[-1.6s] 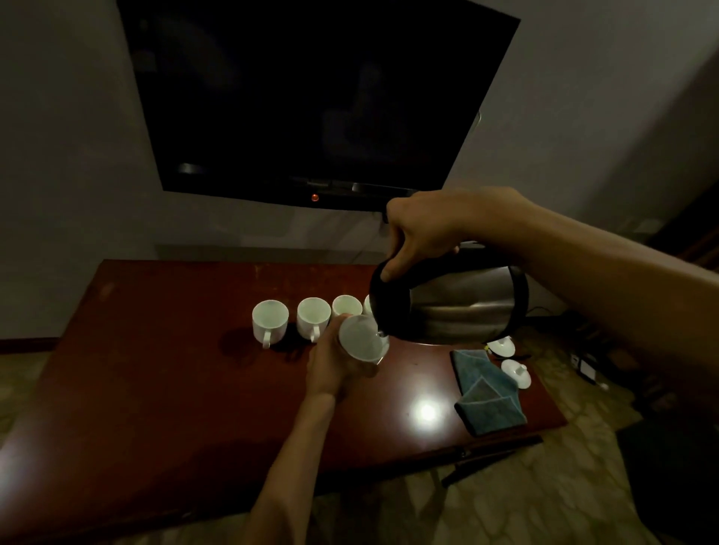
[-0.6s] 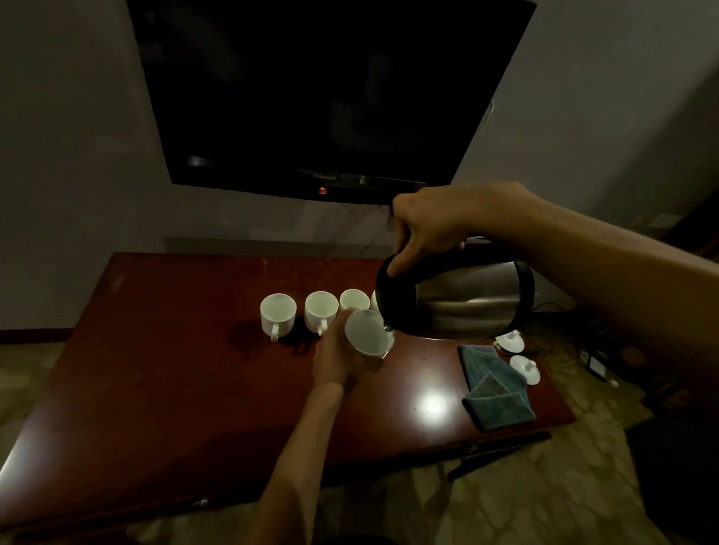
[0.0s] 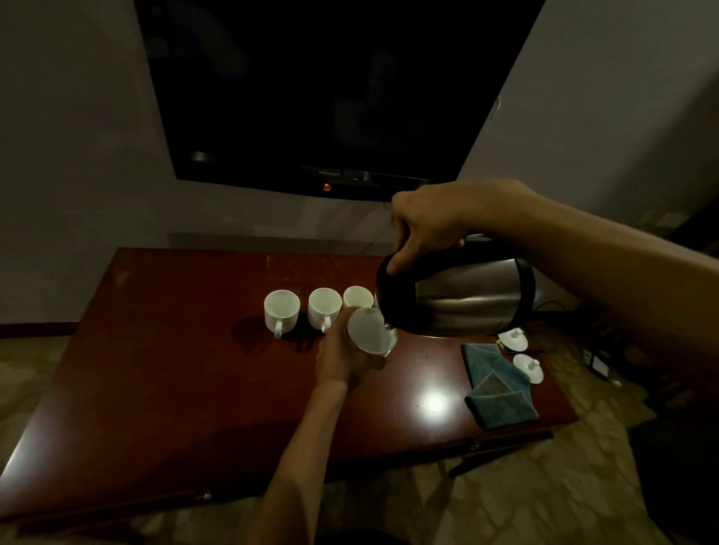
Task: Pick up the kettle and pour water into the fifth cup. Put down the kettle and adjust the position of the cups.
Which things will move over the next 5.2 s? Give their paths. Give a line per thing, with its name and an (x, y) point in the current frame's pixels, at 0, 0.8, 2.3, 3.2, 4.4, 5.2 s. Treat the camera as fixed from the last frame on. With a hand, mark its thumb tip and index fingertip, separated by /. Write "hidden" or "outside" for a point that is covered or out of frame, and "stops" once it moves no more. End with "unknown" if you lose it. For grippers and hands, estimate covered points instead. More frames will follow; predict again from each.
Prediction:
steel kettle with black lid and handle: (456, 291) (451, 296) (387, 347) (348, 356) (337, 354) (339, 351)
white ceramic cup: (370, 335) (366, 334) (317, 339) (256, 347) (235, 316) (240, 314)
left hand: (389, 355)/(365, 306) (387, 352)/(357, 306) (344, 351)/(311, 319) (282, 347)/(244, 331) (258, 320)/(222, 303) (255, 330)/(219, 306)
right hand: (389, 272)/(409, 244) (387, 272)/(408, 251) (422, 308)/(418, 300) (375, 337)/(380, 327) (361, 345)/(370, 328) (363, 339)/(365, 324)

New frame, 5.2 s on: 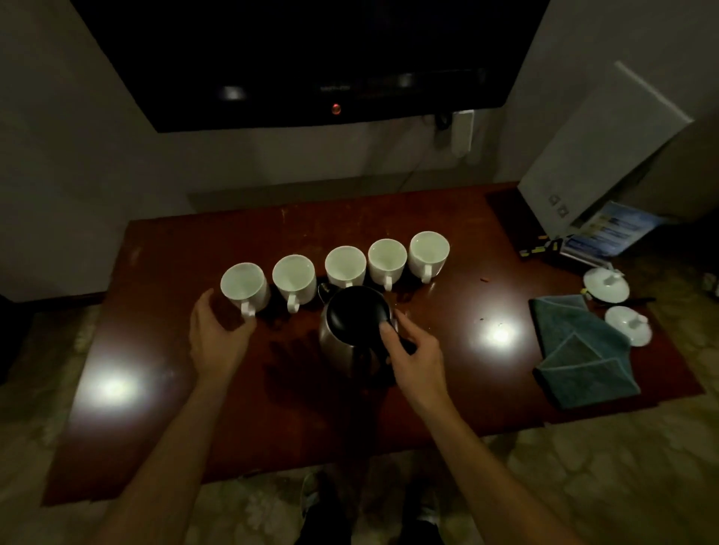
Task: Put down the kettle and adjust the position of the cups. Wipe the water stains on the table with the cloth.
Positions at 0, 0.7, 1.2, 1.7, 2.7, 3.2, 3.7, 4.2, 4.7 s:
steel kettle with black lid and handle: (357, 334) (509, 316) (570, 284) (530, 244) (525, 250) stops
folded teal cloth: (583, 352) (583, 352) (583, 352) (583, 352) (583, 352) (585, 349) (594, 358) (513, 329) (487, 359)
left hand: (255, 314)/(211, 290) (435, 345)/(410, 310) (566, 385)/(547, 351) (539, 338)/(526, 311) (565, 371)/(564, 357) (588, 407)/(578, 380) (578, 396)/(570, 389) (498, 301)/(487, 292) (492, 430)/(478, 408)
right hand: (380, 325)/(381, 305) (586, 307)/(581, 301) (658, 263)/(649, 262) (591, 219)/(585, 223) (602, 326)/(598, 311) (617, 415)/(598, 377) (618, 400)/(601, 385) (535, 291)/(527, 288) (505, 406)/(491, 387)

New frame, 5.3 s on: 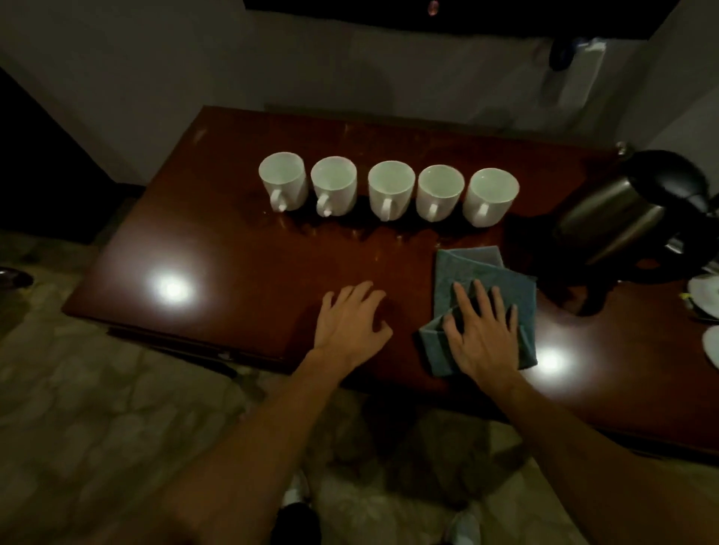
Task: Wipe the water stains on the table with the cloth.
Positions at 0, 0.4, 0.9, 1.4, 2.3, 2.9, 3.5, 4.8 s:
folded teal cloth: (481, 309) (238, 287) (359, 287) (519, 312) (560, 319) (503, 298) (238, 268) (552, 286)
left hand: (389, 319)/(384, 287) (221, 297)/(216, 270) (305, 306)/(299, 279) (451, 310)/(443, 279) (495, 323)/(493, 288) (455, 309)/(451, 271) (240, 295)/(230, 266) (503, 303)/(497, 270)
right hand: (448, 314)/(459, 283) (237, 312)/(249, 276) (344, 305)/(355, 272) (464, 315)/(482, 282) (488, 333)/(500, 294) (450, 321)/(460, 280) (247, 306)/(242, 265) (497, 312)/(506, 275)

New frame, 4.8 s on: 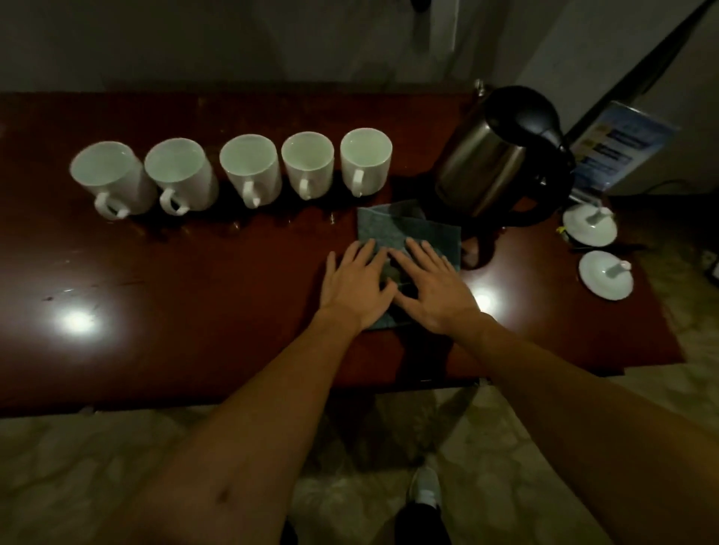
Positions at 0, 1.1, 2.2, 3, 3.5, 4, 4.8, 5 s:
folded teal cloth: (407, 258) (45, 318) (331, 277) (473, 296) (551, 309) (566, 312) (563, 325) (563, 325)
left hand: (391, 277)/(382, 242) (42, 312)/(45, 311) (330, 280)/(327, 246) (451, 304)/(445, 262) (528, 319)/(517, 275) (539, 314)/(530, 273) (521, 284)/(517, 240) (492, 252)/(486, 213)
right hand: (388, 287)/(393, 245) (48, 364)/(49, 308) (319, 305)/(332, 259) (447, 321)/(450, 275) (529, 337)/(524, 292) (542, 331)/(536, 286) (569, 224)/(572, 212) (572, 147)/(572, 151)

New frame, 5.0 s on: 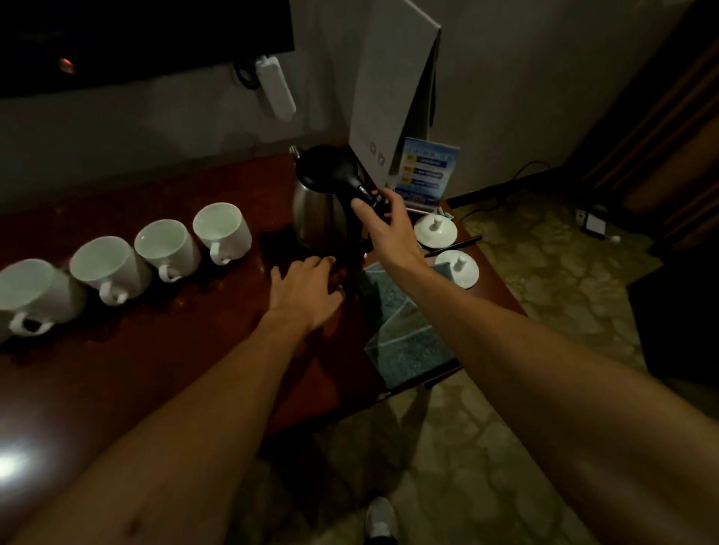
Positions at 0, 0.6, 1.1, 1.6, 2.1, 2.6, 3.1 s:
steel kettle with black lid and handle: (330, 199) (331, 203) (313, 240) (283, 299) (280, 297) (292, 288) (287, 298)
left hand: (341, 284)/(332, 252) (307, 267)/(285, 229) (297, 276)/(262, 228) (255, 366)/(211, 297) (264, 360)/(202, 314) (291, 341)/(215, 321) (210, 359)/(161, 304)
right hand: (349, 195)/(373, 188) (334, 183)/(361, 176) (329, 218)/(348, 205) (287, 299)/(298, 277) (281, 297)/(285, 274) (299, 279)/(291, 256) (275, 253)/(287, 240)

